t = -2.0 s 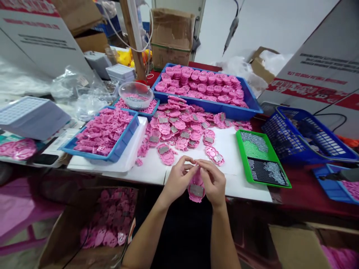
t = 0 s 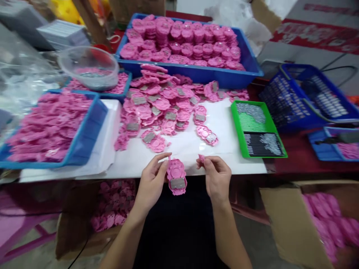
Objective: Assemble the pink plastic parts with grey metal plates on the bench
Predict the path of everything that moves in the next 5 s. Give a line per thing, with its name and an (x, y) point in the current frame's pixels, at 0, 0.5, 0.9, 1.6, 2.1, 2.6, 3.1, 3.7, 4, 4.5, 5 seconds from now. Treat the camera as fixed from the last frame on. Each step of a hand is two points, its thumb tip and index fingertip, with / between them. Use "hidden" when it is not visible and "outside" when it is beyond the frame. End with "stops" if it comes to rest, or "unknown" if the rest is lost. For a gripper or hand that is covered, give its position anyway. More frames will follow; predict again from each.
pink plastic shell with metal plate: (177, 177) (195, 177) (193, 171) (191, 171) (192, 174) (192, 176) (196, 183) (199, 188) (200, 187) (202, 182) (242, 130)
small pink plastic clip: (201, 159) (218, 160) (199, 159) (190, 157) (190, 158) (193, 165) (197, 180) (202, 187) (202, 186) (203, 179) hidden
left hand: (143, 160)/(144, 154) (165, 157)/(162, 151) (163, 156)/(162, 149) (164, 157)/(165, 150) (165, 160)/(165, 153) (167, 167)/(167, 161) (168, 180)/(170, 174) (168, 185)/(177, 178) (167, 182)/(174, 179) (164, 176)/(166, 165) (205, 243)/(207, 237)
right hand: (177, 159)/(175, 159) (195, 157)/(191, 161) (179, 163)/(175, 157) (174, 164)/(167, 154) (172, 167)/(166, 155) (171, 174)/(173, 166) (173, 186)/(175, 182) (177, 186)/(176, 180) (179, 184)/(176, 180) (180, 176)/(173, 174) unknown

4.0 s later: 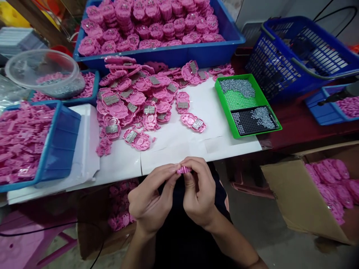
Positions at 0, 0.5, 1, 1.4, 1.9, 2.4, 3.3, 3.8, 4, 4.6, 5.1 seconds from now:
pink plastic shell with metal plate: (183, 171) (188, 165) (228, 101) (252, 63) (245, 76) stops
pink plastic shell with metal plate: (194, 123) (194, 123) (194, 123) (194, 123) (206, 129) (204, 153) (220, 178) stops
small pink plastic clip: (183, 170) (188, 162) hidden hidden hidden hidden hidden hidden hidden hidden hidden
left hand: (148, 172)/(150, 167) (148, 166)/(146, 154) (207, 222)/(208, 217) (186, 197)/(197, 193) (174, 155)/(178, 144) (163, 156)/(166, 146) (314, 185)/(303, 180) (289, 185)/(281, 167) (277, 179)/(267, 166) (277, 179)/(265, 156) (285, 183)/(279, 160)
right hand: (161, 171)/(154, 168) (163, 163)/(156, 162) unknown

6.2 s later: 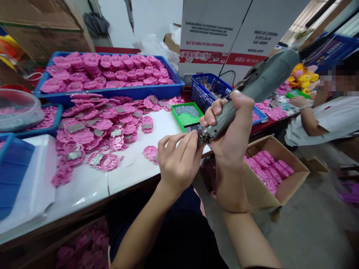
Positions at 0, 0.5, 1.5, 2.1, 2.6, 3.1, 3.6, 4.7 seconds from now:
grey electric screwdriver: (248, 93) (250, 92) (254, 95) (260, 99) (259, 99) (257, 98) (257, 95) (254, 98)
left hand: (178, 145)/(173, 133) (176, 145)/(170, 132) (178, 147)/(177, 140) (180, 152)/(180, 139) (180, 154)/(181, 142) (177, 148)/(177, 143) stops
right hand: (237, 73)/(199, 109) (234, 74)/(197, 109) (247, 77)/(201, 116) (268, 85)/(207, 119) (273, 79)/(208, 120) (268, 78)/(205, 117) (262, 80)/(201, 121) (261, 81)/(204, 116)

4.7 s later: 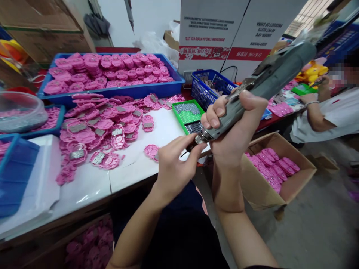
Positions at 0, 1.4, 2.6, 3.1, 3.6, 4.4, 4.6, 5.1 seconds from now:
grey electric screwdriver: (257, 88) (252, 81) (254, 86) (244, 87) (246, 86) (249, 87) stops
left hand: (178, 143)/(177, 137) (178, 144)/(174, 135) (180, 134)/(183, 135) (178, 138)/(178, 129) (177, 131)/(183, 140) (179, 140)/(179, 134) (179, 141)/(179, 130) (130, 159)/(120, 177)
right hand: (264, 68)/(203, 111) (251, 58)/(201, 104) (250, 67)/(205, 105) (243, 62)/(201, 100) (240, 59)/(203, 104) (210, 86)/(198, 81) (212, 82)/(201, 89) (213, 81)/(206, 94)

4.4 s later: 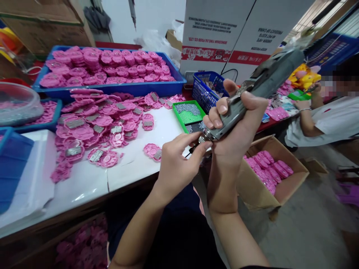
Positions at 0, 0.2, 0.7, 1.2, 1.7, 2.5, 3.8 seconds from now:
pink plastic shell with metal plate: (154, 152) (154, 152) (154, 152) (154, 152) (153, 150) (138, 147) (117, 156)
grey electric screwdriver: (254, 93) hidden (251, 92) (224, 86) (234, 85) (167, 95) (167, 95)
left hand: (183, 142)/(182, 135) (182, 142)/(183, 132) (131, 158)/(121, 176) (126, 152)/(117, 147) (127, 150)/(120, 145) (116, 148)/(114, 143) (103, 158)/(108, 156)
right hand: (217, 90)/(204, 85) (219, 87)/(208, 93) (219, 86)/(211, 98) (210, 85)/(202, 97) (210, 94)/(206, 101) (190, 118)/(199, 105) (101, 150)/(98, 154)

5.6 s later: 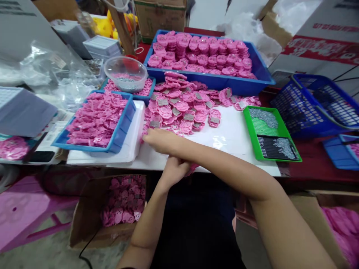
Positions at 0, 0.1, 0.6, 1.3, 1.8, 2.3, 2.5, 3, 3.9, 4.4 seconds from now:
pink plastic shell with metal plate: (192, 167) (194, 168) (194, 162) (214, 164) (214, 164) (215, 165) (215, 166) (223, 165) (219, 169) (231, 173)
small pink plastic clip: hidden hidden (222, 149) (232, 154) (218, 153) (215, 152) (215, 152) (224, 162) (219, 167) (232, 170)
left hand: (166, 158)/(168, 154) (167, 158)/(168, 157) (175, 148)/(171, 150) (193, 150)/(187, 149) (192, 151)/(189, 148) (190, 150)/(189, 150) (190, 149)/(188, 152) (195, 160)/(198, 155) (189, 160)/(194, 158) (196, 161)/(200, 159)

